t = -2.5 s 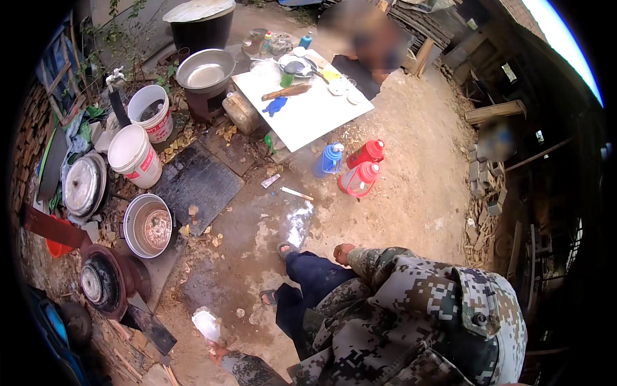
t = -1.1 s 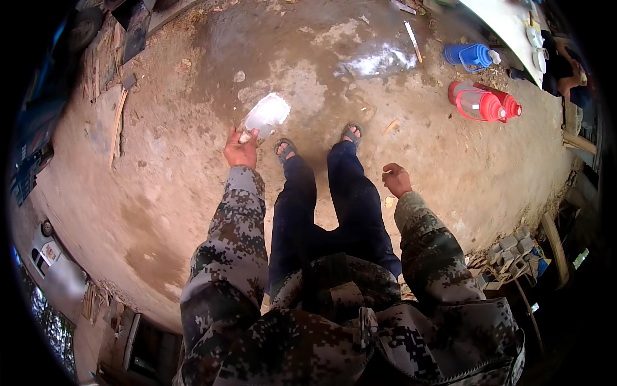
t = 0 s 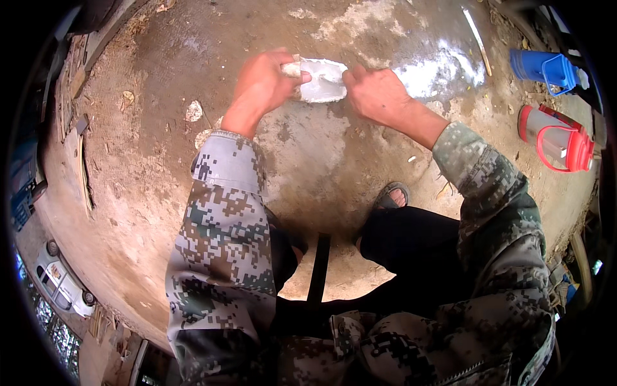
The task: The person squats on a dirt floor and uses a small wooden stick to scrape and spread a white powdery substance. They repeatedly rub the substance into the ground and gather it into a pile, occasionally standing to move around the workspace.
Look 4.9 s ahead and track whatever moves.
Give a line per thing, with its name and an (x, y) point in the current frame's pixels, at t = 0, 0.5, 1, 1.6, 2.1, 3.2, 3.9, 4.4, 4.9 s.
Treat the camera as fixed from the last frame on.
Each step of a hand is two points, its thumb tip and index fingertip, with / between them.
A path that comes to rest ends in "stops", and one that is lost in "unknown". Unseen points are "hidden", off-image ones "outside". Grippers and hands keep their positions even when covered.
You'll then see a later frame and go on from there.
white plastic scoop with a short handle: (318, 79) (310, 78) (311, 78) (320, 77) (306, 79) (304, 72) (316, 72) (306, 80) (310, 79)
left hand: (305, 78)/(294, 65) (300, 72)/(291, 61) (301, 74)/(296, 65) (308, 64)/(298, 57) (297, 66)/(290, 63) (295, 68)/(286, 65) (300, 62)/(293, 57) stops
right hand: (357, 94)/(354, 79) (347, 86)/(344, 83) (337, 71)/(336, 71) (349, 82)/(349, 81) (323, 69)/(323, 69) (312, 94)/(315, 93) (313, 91)/(309, 83) (334, 82)/(333, 81) (324, 90)/(323, 84)

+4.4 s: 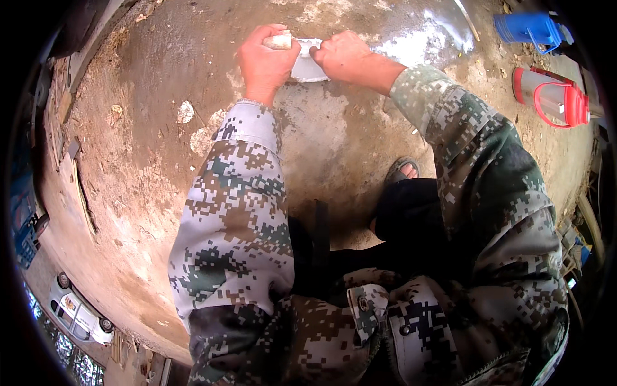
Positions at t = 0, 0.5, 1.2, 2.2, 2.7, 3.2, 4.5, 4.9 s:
white plastic scoop with a short handle: (305, 59) (309, 59) (317, 57) (309, 52) (309, 59) (305, 49) (313, 60) (309, 48)
right hand: (333, 59)/(331, 59) (323, 69)/(320, 65) (341, 53)/(341, 51) (323, 76)/(316, 69) (328, 65)/(325, 57) (314, 71)/(310, 63) (342, 76)/(343, 72) (314, 78)/(314, 75)

